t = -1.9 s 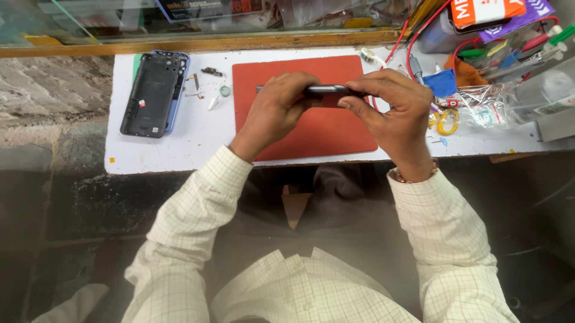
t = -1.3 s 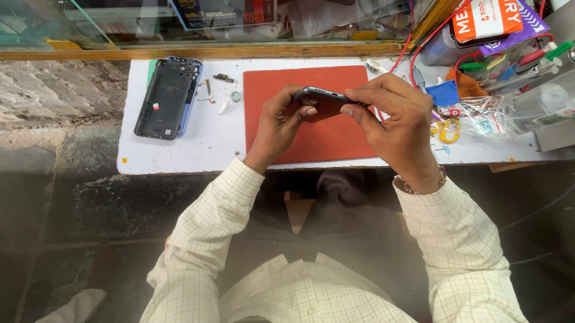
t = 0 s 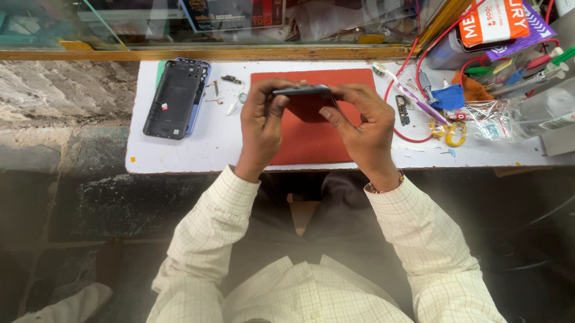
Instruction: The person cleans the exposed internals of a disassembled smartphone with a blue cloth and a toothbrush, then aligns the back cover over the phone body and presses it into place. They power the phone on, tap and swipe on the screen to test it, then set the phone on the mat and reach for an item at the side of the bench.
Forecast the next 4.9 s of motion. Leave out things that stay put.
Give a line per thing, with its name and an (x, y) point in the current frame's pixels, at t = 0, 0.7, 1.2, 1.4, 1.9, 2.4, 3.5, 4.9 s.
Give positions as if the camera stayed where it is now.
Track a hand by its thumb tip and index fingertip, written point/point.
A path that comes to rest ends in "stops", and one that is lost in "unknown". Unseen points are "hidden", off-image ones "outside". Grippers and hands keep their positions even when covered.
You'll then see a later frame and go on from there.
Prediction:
black smartphone: (305, 100) (326, 128) (327, 128) (328, 126) (327, 124) (325, 124) (332, 125) (330, 125)
left hand: (289, 98)/(290, 86) (296, 125)/(296, 115) (297, 128)/(297, 118) (296, 125)/(297, 116) (295, 124)/(293, 115) (296, 123)/(292, 115) (319, 125)/(320, 117) (318, 123)/(315, 114)
right hand: (323, 107)/(330, 91) (312, 130)/(312, 116) (307, 127)/(309, 120) (307, 127)/(310, 119) (306, 127)/(309, 118) (324, 128)/(328, 114) (363, 134)/(364, 119) (359, 134)/(367, 120)

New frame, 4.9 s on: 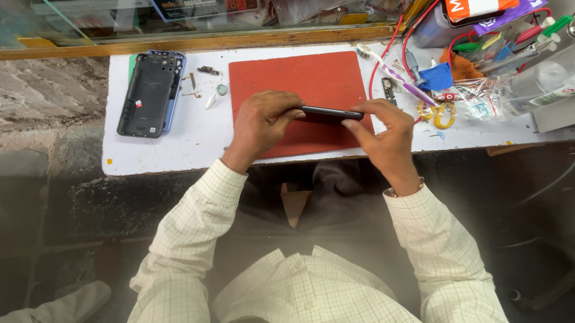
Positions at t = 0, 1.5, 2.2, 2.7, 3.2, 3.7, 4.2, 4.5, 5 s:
black smartphone: (314, 114) (309, 107) (314, 106) (314, 103) (312, 104) (313, 102) (310, 104) (307, 106) (307, 110)
left hand: (302, 112)/(298, 103) (279, 106)/(276, 96) (279, 105)/(279, 94) (273, 100)/(274, 93) (274, 100)/(272, 93) (296, 112)/(289, 84) (304, 106)/(302, 87) (304, 101)/(304, 86) (304, 108)/(304, 97)
right hand: (346, 122)/(353, 107) (291, 111)/(293, 98) (287, 105)/(289, 99) (278, 103)/(280, 95) (289, 107)/(296, 95) (332, 105)/(347, 81) (328, 109)/(334, 81) (326, 110)/(329, 86) (327, 113)/(331, 95)

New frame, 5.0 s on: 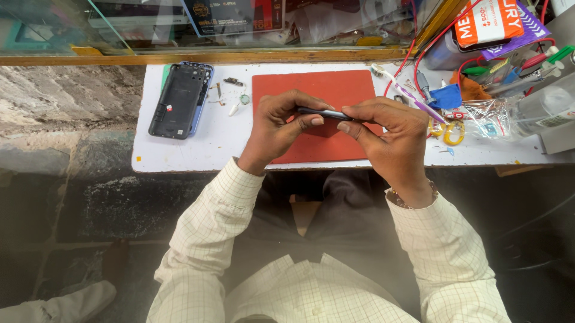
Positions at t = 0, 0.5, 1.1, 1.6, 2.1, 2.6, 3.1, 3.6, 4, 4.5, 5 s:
black smartphone: (323, 120) (324, 115) (324, 119) (321, 109) (317, 107) (325, 121) stops
left hand: (321, 119)/(321, 109) (321, 112)/(326, 95) (322, 119)/(327, 107) (308, 102)/(310, 89) (305, 101)/(305, 88) (302, 124)/(298, 107) (302, 123)/(302, 115) stops
right hand: (342, 124)/(347, 107) (339, 119)/(344, 100) (337, 121)/(343, 107) (337, 109)/(341, 93) (320, 105)/(325, 91) (329, 125)/(331, 111) (311, 125)/(315, 114) (335, 125)/(339, 113) (337, 127)/(340, 115) (319, 128)/(324, 116) (309, 127)/(313, 115)

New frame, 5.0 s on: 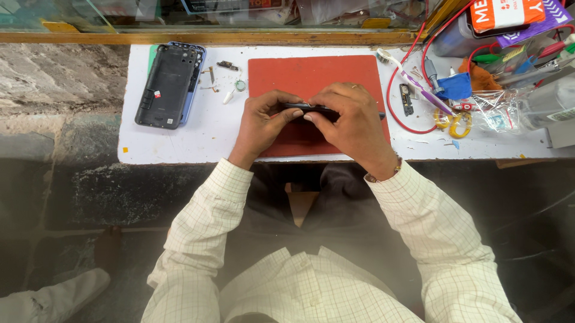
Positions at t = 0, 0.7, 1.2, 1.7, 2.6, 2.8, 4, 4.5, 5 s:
black smartphone: (327, 112) (328, 115) (328, 114) (336, 106) (332, 102) (347, 96) (319, 110) (321, 110) (300, 112)
left hand: (298, 111)/(298, 101) (296, 113)/(295, 102) (295, 109)/(293, 98) (324, 107)/(323, 91) (333, 103)/(333, 89) (330, 105)/(311, 81) (280, 60)/(307, 64) (282, 62)/(302, 64) (249, 72)/(275, 70)
right hand: (309, 117)/(314, 105) (354, 119)/(358, 107) (367, 120)/(375, 105) (349, 110)/(362, 86) (348, 114)/(358, 91) (371, 104)/(379, 92) (324, 105)/(323, 100) (348, 122)/(349, 119) (416, 141)/(423, 145)

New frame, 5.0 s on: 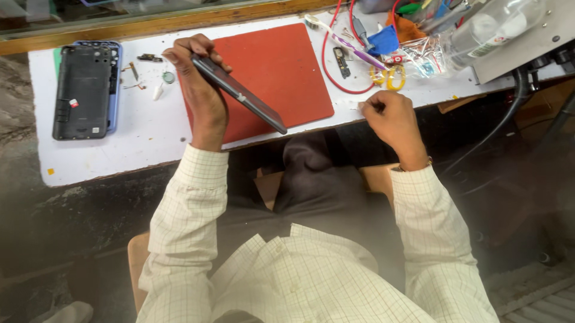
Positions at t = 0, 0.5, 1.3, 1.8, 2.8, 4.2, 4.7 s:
black smartphone: (239, 95) (241, 93) (246, 97) (248, 94) (247, 94) (267, 87) (272, 81)
left hand: (170, 61)/(202, 55) (171, 57)/(202, 56) (185, 60)/(214, 57) (191, 56)/(218, 56) (179, 57)/(209, 58) (219, 29)/(235, 46) (237, 15)/(240, 37)
right hand: (362, 104)/(370, 106) (364, 93)/(371, 93) (258, 109)/(259, 104) (256, 102)/(257, 97) (385, 99)/(387, 99) (271, 79)/(250, 68) (281, 70)/(256, 66)

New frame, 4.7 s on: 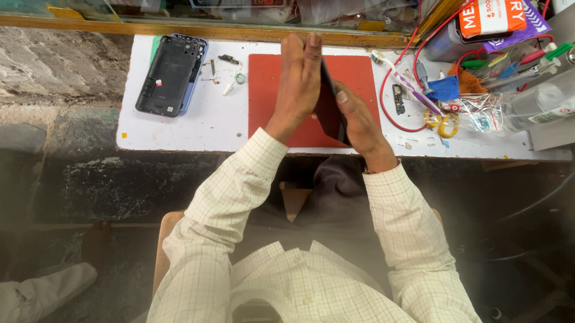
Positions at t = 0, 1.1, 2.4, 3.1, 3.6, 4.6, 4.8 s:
black smartphone: (331, 101) (342, 83) (342, 83) (335, 85) (309, 102) (307, 110) (311, 105)
left hand: (318, 39)/(311, 58) (282, 100)/(267, 85) (282, 102)/(267, 86) (283, 100)/(267, 84) (301, 107)/(291, 89) (296, 109)/(287, 99) (296, 107)/(288, 98)
right hand: (343, 93)/(319, 85) (376, 76)/(326, 67) (374, 77)/(326, 68) (347, 93)/(318, 77) (314, 112)/(313, 102) (309, 108)/(312, 102) (309, 111)/(313, 100)

